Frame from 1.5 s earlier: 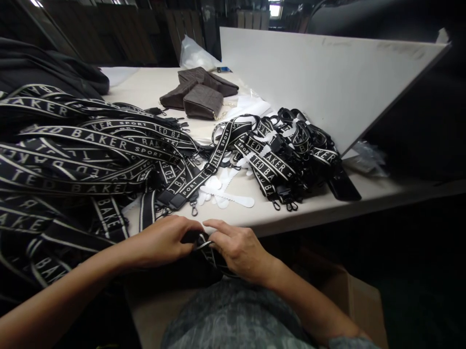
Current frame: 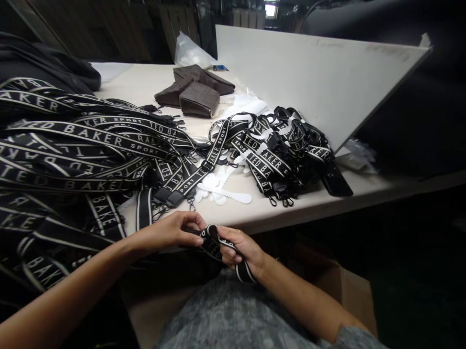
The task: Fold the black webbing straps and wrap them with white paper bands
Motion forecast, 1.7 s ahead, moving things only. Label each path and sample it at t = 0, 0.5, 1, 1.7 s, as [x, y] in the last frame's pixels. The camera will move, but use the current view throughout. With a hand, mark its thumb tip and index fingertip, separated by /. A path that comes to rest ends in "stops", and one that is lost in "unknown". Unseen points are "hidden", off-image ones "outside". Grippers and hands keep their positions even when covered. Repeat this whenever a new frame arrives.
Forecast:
black lettered webbing strap: [213, 243] [210, 242] [213, 238] [216, 229]
left hand: [206, 243]/[205, 234] [194, 234]/[202, 219] [193, 260]/[196, 229] [199, 241]/[195, 206]
right hand: [218, 226]/[217, 239] [223, 226]/[216, 235] [226, 241]/[221, 238] [224, 238]/[231, 235]

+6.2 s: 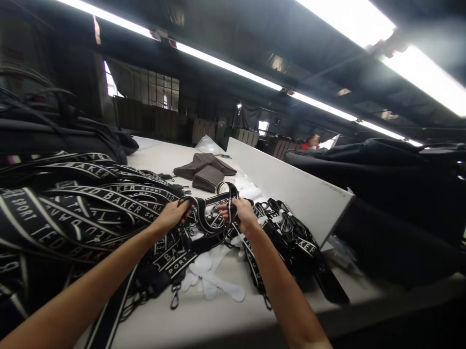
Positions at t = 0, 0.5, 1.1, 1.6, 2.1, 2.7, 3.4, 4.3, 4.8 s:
black lettered webbing strap: [210, 215] [205, 214] [196, 223] [211, 235] [200, 225] [212, 222] [214, 213] [208, 205] [250, 226]
left hand: [193, 201]/[189, 210] [196, 220]/[195, 230] [191, 221]/[189, 225] [209, 238]/[206, 244] [198, 225]/[193, 227] [208, 236]/[209, 236] [194, 221]/[192, 219] [160, 195]/[163, 189] [192, 233]/[211, 225]
right hand: [231, 201]/[231, 199] [208, 217]/[214, 214] [199, 219]/[193, 230] [226, 208]/[217, 209] [201, 222]/[199, 233] [221, 208]/[216, 212] [234, 207]/[233, 208] [258, 210]/[257, 198] unknown

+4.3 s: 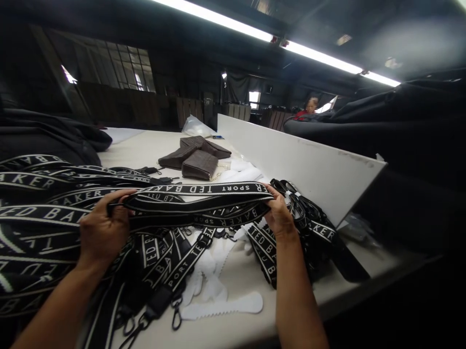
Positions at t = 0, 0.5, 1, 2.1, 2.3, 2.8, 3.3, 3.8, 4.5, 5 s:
black lettered webbing strap: [198, 202] [255, 217] [252, 206] [93, 211] [94, 207] [122, 195] [67, 258] [139, 251] [155, 241] [139, 249]
left hand: [130, 199]/[133, 190] [185, 236]/[207, 225] [196, 243]/[210, 225] [130, 251]/[167, 238] [126, 241]/[163, 231] [146, 236]/[170, 224] unknown

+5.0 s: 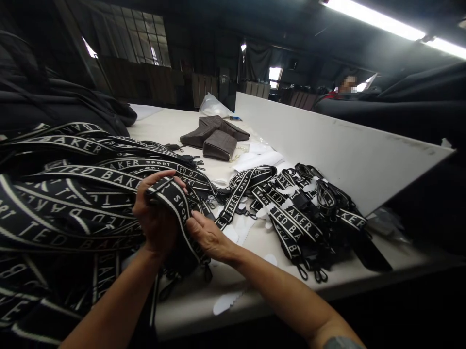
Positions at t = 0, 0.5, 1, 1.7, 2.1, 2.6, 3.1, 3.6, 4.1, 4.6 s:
black lettered webbing strap: [181, 211] [214, 195] [206, 188] [230, 218] [229, 203] [214, 198] [198, 179] [224, 196] [236, 207] [220, 203]
white serrated paper band: [233, 296] [233, 296] [233, 296] [233, 296] [233, 296] [249, 300] [244, 202] [233, 201] [229, 197] [222, 196]
left hand: [180, 187]/[175, 174] [212, 191]/[219, 194] [214, 196]/[217, 191] [235, 220]/[236, 224] [230, 214]/[231, 204] [215, 197]/[218, 201] [200, 186]/[204, 188] [225, 202]/[226, 199] [232, 211]/[233, 216] [222, 200]/[223, 204]
right hand: [186, 219]/[183, 231] [216, 196]/[216, 202] [213, 202]/[216, 183] [236, 187]/[227, 182] [240, 192]/[243, 177] [262, 296]/[257, 276] [242, 209]/[245, 210] [237, 199]/[240, 201] [234, 204]/[237, 208] [233, 200]/[229, 202]

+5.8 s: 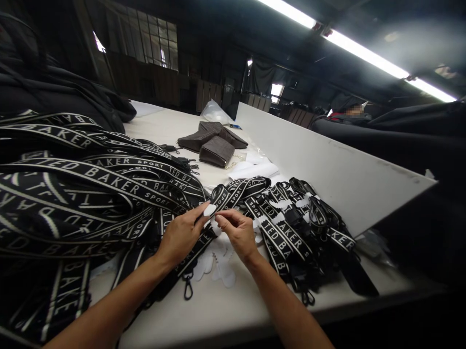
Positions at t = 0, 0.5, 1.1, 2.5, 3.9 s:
black lettered webbing strap: [208, 223] [210, 222] [211, 227] [196, 210] [213, 222]
white serrated paper band: [211, 212] [212, 214] [210, 212] [213, 241] [212, 209]
left hand: [210, 215]/[211, 203] [203, 222]/[217, 207] [217, 223]/[220, 207] [187, 199]/[200, 192] [216, 220]/[216, 220]
right hand: [217, 217]/[214, 215] [215, 220]/[213, 220] [219, 219]/[218, 219] [230, 213]/[234, 195] [219, 224]/[215, 225]

